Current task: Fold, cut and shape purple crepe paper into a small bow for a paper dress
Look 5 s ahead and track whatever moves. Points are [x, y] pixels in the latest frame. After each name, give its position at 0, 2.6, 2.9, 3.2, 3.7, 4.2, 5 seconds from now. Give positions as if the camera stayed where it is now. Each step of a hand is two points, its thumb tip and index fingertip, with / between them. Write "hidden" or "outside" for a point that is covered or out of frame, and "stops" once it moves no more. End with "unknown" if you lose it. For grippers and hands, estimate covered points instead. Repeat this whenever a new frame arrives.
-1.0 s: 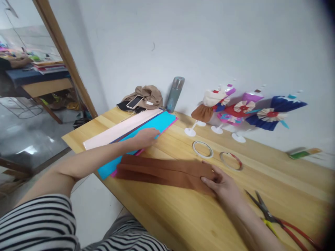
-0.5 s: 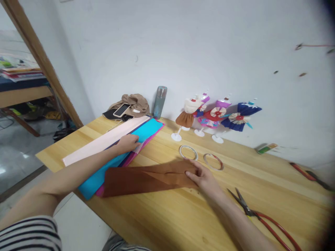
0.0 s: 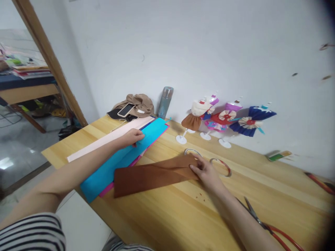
brown crepe paper sheet: [156, 175] [164, 191] [151, 182] [130, 156] [140, 185] [126, 144] [115, 141]
turquoise crepe paper sheet: [123, 158] [133, 148] stops
yellow-handled scissors: hidden [225, 206] [220, 201] [219, 199] [220, 200] [219, 201] [221, 204]
left hand: [145, 137]/[138, 139] [165, 188]/[173, 191] [153, 170]/[154, 172] [138, 148]/[135, 148] [153, 175]/[154, 176] [137, 135]/[136, 130] [141, 140]/[139, 135]
right hand: [190, 165]/[188, 155] [230, 205]/[227, 194] [224, 203]/[221, 192] stops

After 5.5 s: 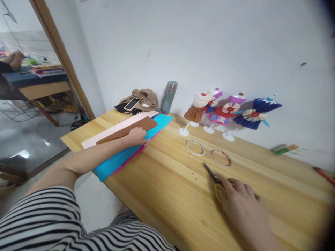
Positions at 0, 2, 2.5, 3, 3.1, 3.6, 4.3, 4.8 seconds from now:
small pale pink crepe paper piece: hidden [155, 137] [190, 169] [184, 161] [183, 159] [196, 170] [189, 170] [189, 169]
small purple crepe paper piece: hidden hidden [187, 153] [181, 147] [180, 146] [186, 156] [181, 182] [181, 182]
red-handled scissors: hidden [222, 183] [222, 183] [247, 198] [254, 201] [235, 185] stops
yellow-handled scissors: [217, 186] hidden hidden hidden hidden [230, 193] stops
right hand: [220, 187]/[217, 178] [159, 136]/[161, 138] [194, 168]/[193, 165] [211, 180]/[206, 176] [214, 176]/[208, 175] [197, 171]/[195, 168] [200, 173]/[204, 177] [201, 172]/[204, 177]

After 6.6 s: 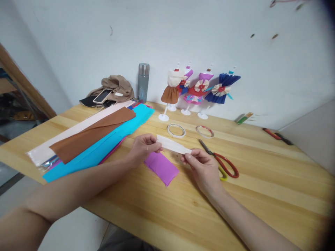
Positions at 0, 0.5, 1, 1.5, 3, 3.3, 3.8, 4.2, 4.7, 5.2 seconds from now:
left hand: [163, 145]/[157, 146] [162, 146]/[157, 145] [163, 147]/[159, 147] [162, 148]/[159, 148] [168, 149]/[163, 149] [167, 145]/[161, 148] [164, 146]/[160, 148] stops

